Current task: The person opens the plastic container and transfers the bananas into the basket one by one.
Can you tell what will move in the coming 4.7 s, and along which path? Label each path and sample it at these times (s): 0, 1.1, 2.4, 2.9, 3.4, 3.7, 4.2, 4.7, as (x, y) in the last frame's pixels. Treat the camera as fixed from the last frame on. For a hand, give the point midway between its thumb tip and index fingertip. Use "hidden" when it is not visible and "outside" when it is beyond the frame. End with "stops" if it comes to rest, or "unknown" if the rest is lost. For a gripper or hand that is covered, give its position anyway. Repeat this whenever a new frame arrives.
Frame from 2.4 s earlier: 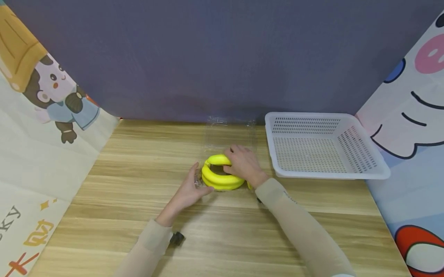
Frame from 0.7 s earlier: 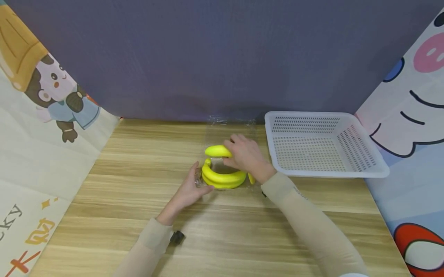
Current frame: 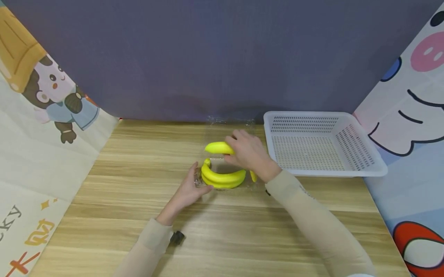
yellow banana bunch: (235, 152) (245, 147) (267, 138) (278, 133) (286, 128) (291, 126) (298, 126) (304, 127)
right hand: (229, 151) (239, 145) (262, 136) (274, 132) (283, 126) (288, 123) (296, 123) (303, 124)

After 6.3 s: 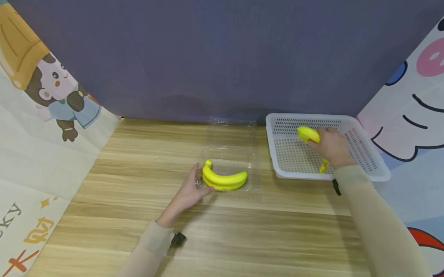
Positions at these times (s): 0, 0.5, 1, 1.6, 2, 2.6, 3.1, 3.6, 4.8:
right hand: (317, 138) (319, 142) (320, 144) (319, 144) (318, 142) (317, 138) (314, 136) (307, 135) (286, 140)

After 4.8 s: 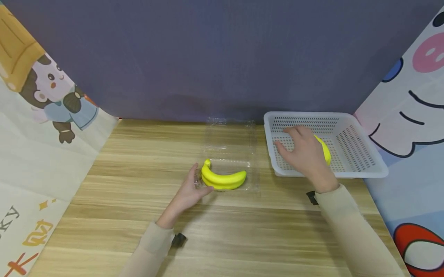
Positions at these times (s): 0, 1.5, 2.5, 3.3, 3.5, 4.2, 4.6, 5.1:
right hand: (284, 138) (258, 149) (245, 155) (235, 163) (233, 165) (227, 169) (225, 171) (221, 176)

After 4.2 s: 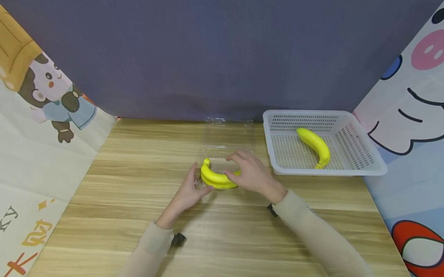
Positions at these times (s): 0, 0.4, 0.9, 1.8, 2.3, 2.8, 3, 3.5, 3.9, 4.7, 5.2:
yellow banana bunch: (221, 180) (221, 180) (221, 180) (222, 178) (223, 176) (222, 176) (223, 176) (223, 175) (222, 172) (225, 163) (230, 157)
right hand: (227, 168) (224, 169) (221, 175) (224, 178) (223, 177) (220, 181) (221, 180) (222, 178) (222, 172) (227, 165) (234, 159)

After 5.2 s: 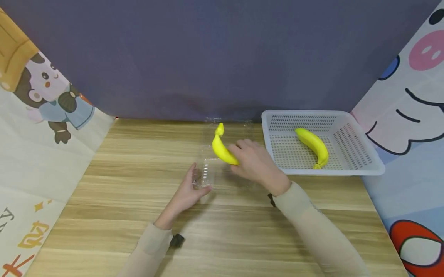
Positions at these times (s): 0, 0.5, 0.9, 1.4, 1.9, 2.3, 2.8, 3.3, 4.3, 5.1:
yellow banana bunch: (229, 157) (233, 155) (239, 154) (248, 148) (259, 142) (268, 139) (279, 138) (285, 137) (290, 140) (290, 143)
right hand: (232, 159) (237, 157) (241, 155) (251, 149) (262, 144) (271, 141) (281, 139) (287, 138) (292, 140) (292, 144)

